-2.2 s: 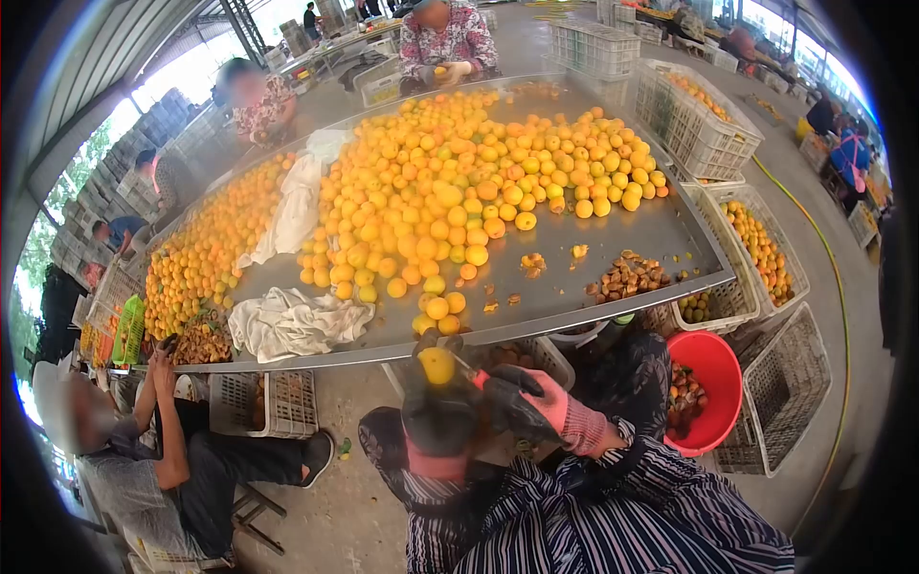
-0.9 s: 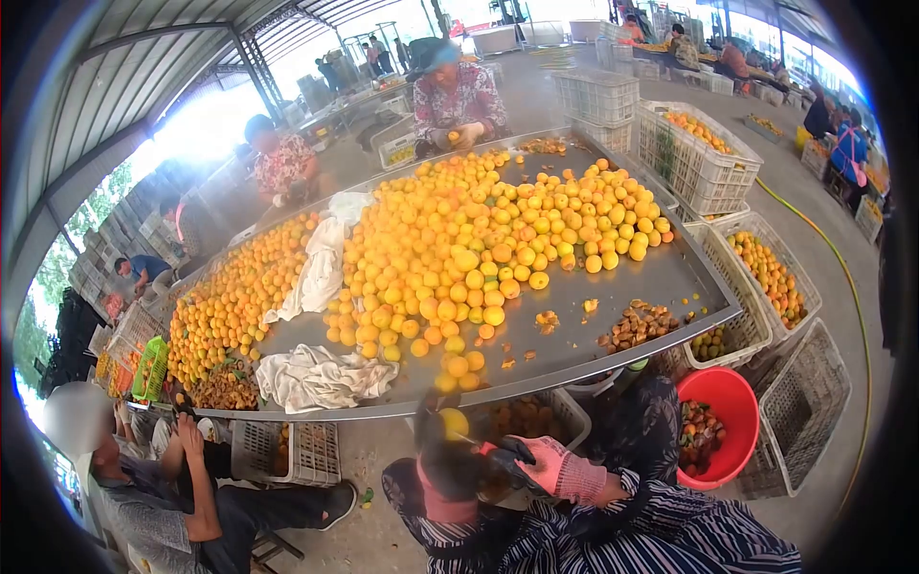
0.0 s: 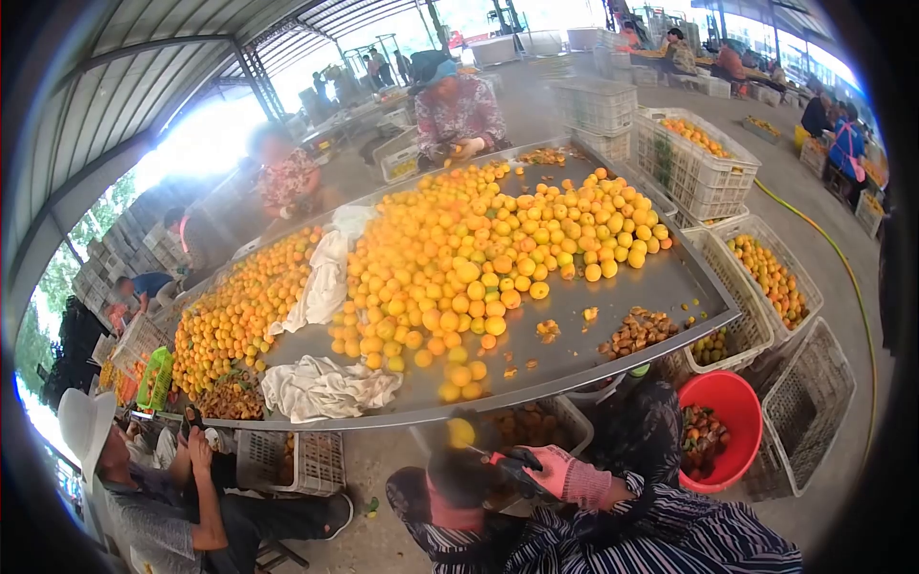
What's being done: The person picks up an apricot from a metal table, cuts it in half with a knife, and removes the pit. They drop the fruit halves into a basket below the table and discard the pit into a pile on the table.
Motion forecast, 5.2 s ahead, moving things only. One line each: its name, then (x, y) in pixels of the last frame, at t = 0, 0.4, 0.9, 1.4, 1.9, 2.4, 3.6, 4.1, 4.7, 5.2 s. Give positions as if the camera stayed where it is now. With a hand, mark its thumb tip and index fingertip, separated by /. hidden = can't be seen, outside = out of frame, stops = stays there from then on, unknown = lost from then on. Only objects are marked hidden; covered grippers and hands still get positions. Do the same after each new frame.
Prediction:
red-handled curved knife: (491, 456) (492, 453) (494, 459) (496, 458) (493, 466) (509, 394) (534, 422) (546, 421) (547, 458) (563, 449)
apricot: (459, 432) (463, 433) (464, 438) (474, 438) (439, 439) (509, 445) (513, 463) (483, 475) (467, 476) (485, 476)
left hand: (457, 435)/(472, 413) (449, 429)/(465, 415) (453, 431)/(465, 416) (496, 443)/(469, 415) (481, 443)/(436, 414) (513, 436)/(519, 424) (514, 461)/(490, 433) (506, 471)/(491, 452) (445, 456)/(479, 450) (499, 464)/(500, 447)
right hand: (512, 471)/(505, 457) (513, 466)/(503, 450) (512, 474)/(507, 456) (517, 477)/(499, 465) (515, 477)/(499, 458) (518, 427)/(525, 399) (538, 463)/(525, 434) (520, 432)/(512, 431) (511, 476)/(499, 466) (529, 468)/(512, 458)

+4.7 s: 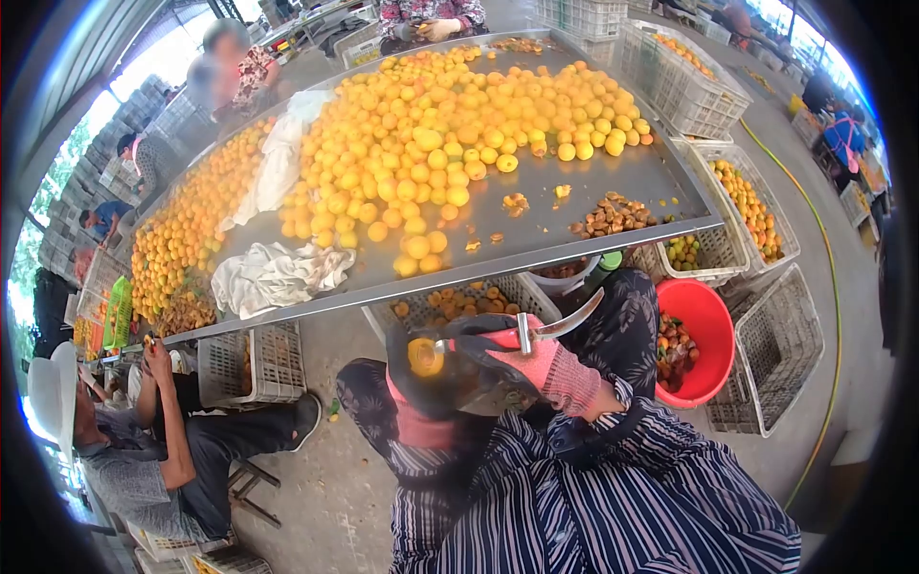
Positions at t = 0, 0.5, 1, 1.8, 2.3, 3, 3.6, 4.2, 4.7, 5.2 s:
red-handled curved knife: (520, 334) (541, 321) (555, 293) (532, 235) (507, 231) (427, 222) (491, 269) (496, 327) (497, 271) (485, 337)
apricot: (425, 356) (447, 356) (484, 316) (465, 221) (453, 304) hidden hidden hidden hidden hidden
apricot: (416, 247) (416, 247) (416, 247) (416, 247) (416, 247) (409, 258) (428, 314) (470, 343) (452, 319) (428, 324)
left hand: (399, 331)/(439, 322) (463, 341)/(463, 320) (507, 313)/(500, 284) (449, 193)/(476, 209) (443, 285)/(451, 286) (390, 302)/(389, 288) (412, 307)/(434, 286) (468, 329)/(485, 318) (443, 325)/(449, 300) (418, 335)/(423, 296)
right hand: (478, 356)/(463, 344) (500, 343)/(479, 332) (520, 315)/(507, 291) (517, 243)/(510, 206) (495, 231)/(494, 200) (430, 240)/(417, 232) (510, 299)/(493, 271) (516, 353)/(495, 324) (515, 302)/(508, 270) (515, 361)/(490, 332)

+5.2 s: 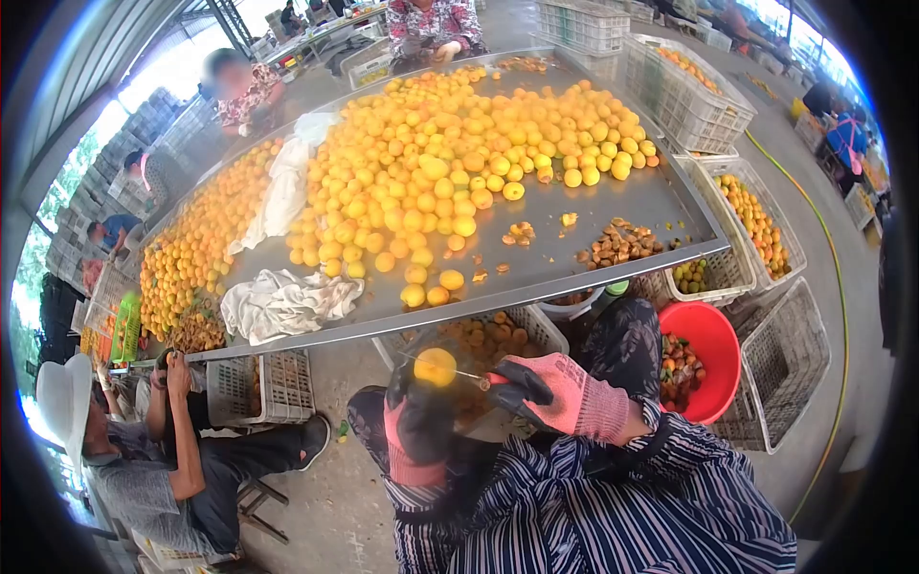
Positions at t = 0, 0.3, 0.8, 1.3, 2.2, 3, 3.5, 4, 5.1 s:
red-handled curved knife: (490, 380) (486, 386) (481, 383) (477, 368) (479, 377) (484, 322) (488, 316) (522, 332) (542, 292)
apricot: (435, 367) (435, 370) (425, 360) (436, 350) (425, 350) (455, 340) (435, 362) (448, 367) (482, 295)
left hand: (425, 382)/(430, 340) (419, 387)/(434, 355) (401, 358)/(437, 327) (411, 351)/(439, 324) (394, 334)/(453, 317) (434, 321)/(467, 318) (430, 339)/(455, 325) (428, 353)/(454, 341) (487, 277)/(481, 264)
right hand: (519, 402)/(495, 375) (512, 407)/(491, 380) (501, 403)/(490, 378) (495, 394)/(486, 366) (498, 403)/(493, 365) (499, 350)/(487, 307) (492, 340)/(476, 317) (523, 328)/(491, 310) (512, 290)/(514, 274)

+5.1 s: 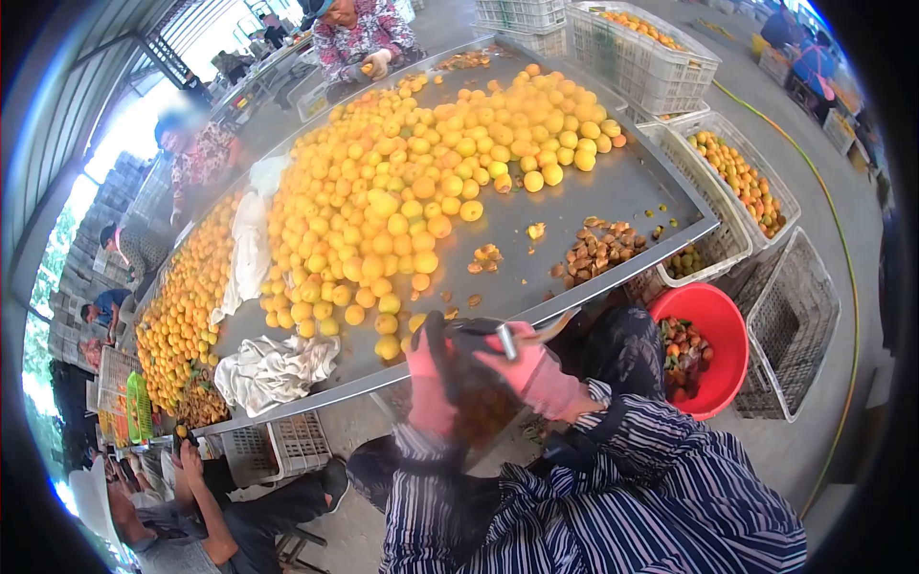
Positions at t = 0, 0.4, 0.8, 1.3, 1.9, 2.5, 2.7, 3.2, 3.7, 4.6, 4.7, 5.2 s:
red-handled curved knife: (508, 342) (524, 282) (487, 284) (406, 320) (451, 386) (426, 457) (430, 455) (432, 453) (429, 467) (428, 453) (425, 449) (435, 450)
apricot: (448, 349) (445, 302) (461, 368) hidden hidden hidden hidden hidden hidden hidden hidden hidden
apricot: (418, 323) (418, 323) (418, 323) (398, 329) (397, 427) (417, 456) (417, 461) (387, 450) (376, 456) (373, 441) (372, 435) (388, 428)
left hand: (449, 329)/(441, 315) (434, 283)/(454, 286) (458, 351)/(469, 349) (407, 398)/(410, 388) (376, 437)/(392, 408) (381, 467)/(410, 435) (382, 468)/(410, 435) (357, 463)/(377, 432) (339, 475)/(358, 430) (348, 454)/(371, 424) (342, 449)/(357, 414) (355, 435)/(380, 408)
right hand: (474, 348)/(475, 325) (501, 279)/(493, 274) (475, 289)/(474, 263) (407, 333)/(400, 312) (461, 414)/(451, 370) (450, 474)/(431, 452) (452, 472)/(431, 449) (466, 468)/(436, 446) (456, 486)/(432, 465) (449, 473)/(431, 447) (441, 468)/(427, 440) (452, 467)/(434, 443)

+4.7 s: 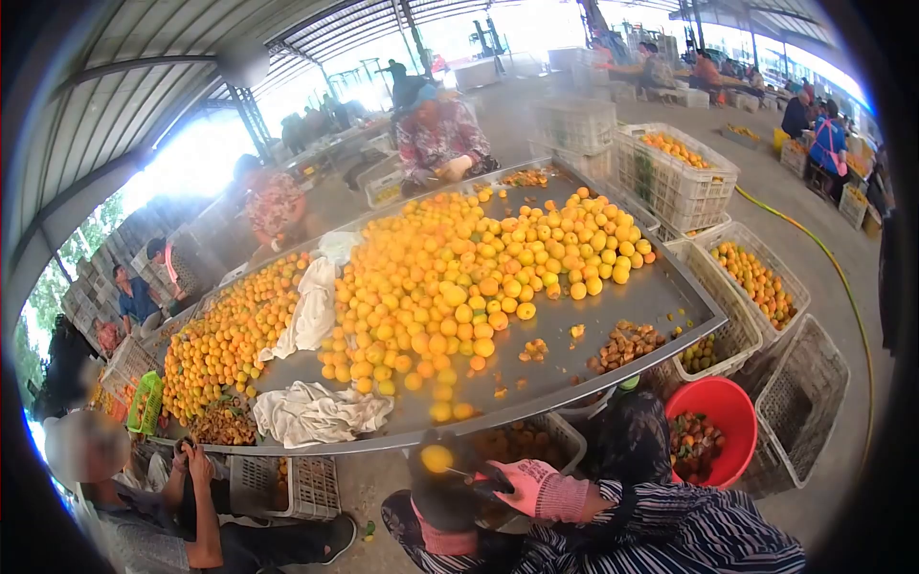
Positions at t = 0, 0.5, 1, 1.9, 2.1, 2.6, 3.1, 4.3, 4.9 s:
red-handled curved knife: (478, 478) (482, 485) (481, 477) (478, 480) (487, 481) (493, 444) (474, 458) (547, 451) (563, 391)
apricot: (437, 459) (440, 466) (450, 463) (441, 463) (442, 462) (469, 464) (465, 485) (466, 480) (500, 419)
left hand: (415, 462)/(433, 437) (415, 463)/(442, 444) (454, 462)/(447, 438) (426, 457)/(457, 443) (428, 458)/(454, 443) (455, 459)/(476, 448) (476, 468)/(473, 458) (470, 468)/(471, 457) (509, 425)/(493, 399)
right hand: (490, 494)/(480, 472) (496, 499)/(482, 480) (495, 491)/(479, 474) (488, 495)/(474, 473) (487, 494)/(474, 487) (496, 461)/(499, 444) (471, 472)/(470, 469) (514, 472)/(510, 457) (536, 406)/(521, 403)

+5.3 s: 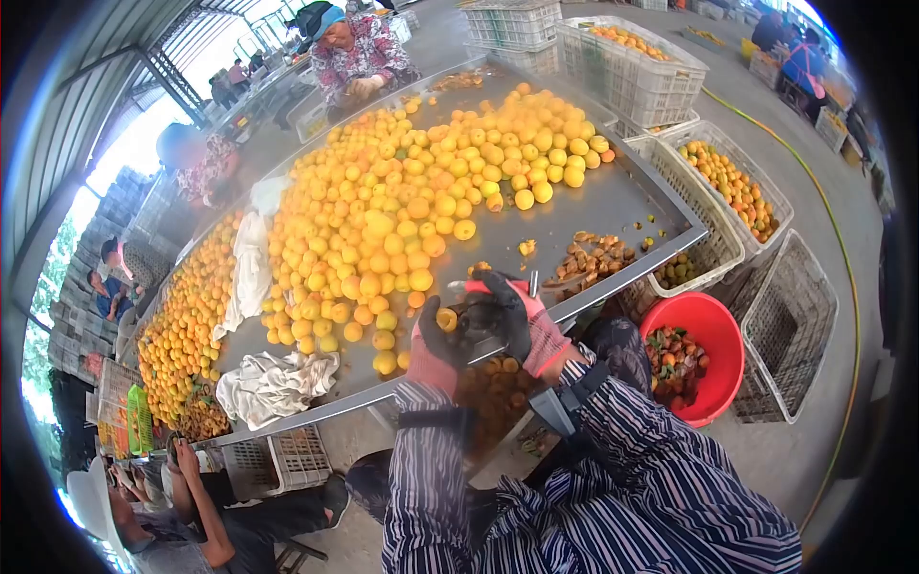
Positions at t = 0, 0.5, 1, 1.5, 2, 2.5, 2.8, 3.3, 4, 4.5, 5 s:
red-handled curved knife: (517, 287) (409, 346) (380, 391) (450, 369) (429, 448) (450, 378) (422, 464) (422, 465) (416, 458) stops
apricot: (405, 360) (405, 360) (371, 375) (383, 437) (409, 455) (399, 451) (378, 455) (372, 462) (368, 450) (381, 449) (388, 451)
left hand: (441, 311)/(449, 310) (458, 423)/(454, 411) (375, 426)/(396, 414) (370, 446)/(382, 416) (387, 465)/(405, 435) (386, 455)/(397, 427) (361, 469)/(369, 433) (359, 475)/(369, 438) (350, 459)/(365, 430) (362, 452)/(381, 425) (364, 448)/(390, 424)
right hand: (491, 281)/(476, 280) (417, 346)/(417, 331) (389, 397)/(381, 376) (465, 386)/(459, 362) (458, 463)/(439, 437) (475, 416)/(467, 384) (456, 477)/(432, 445) (453, 481)/(431, 452) (437, 479)/(431, 456) (447, 471)/(443, 447) (432, 474)/(428, 456)

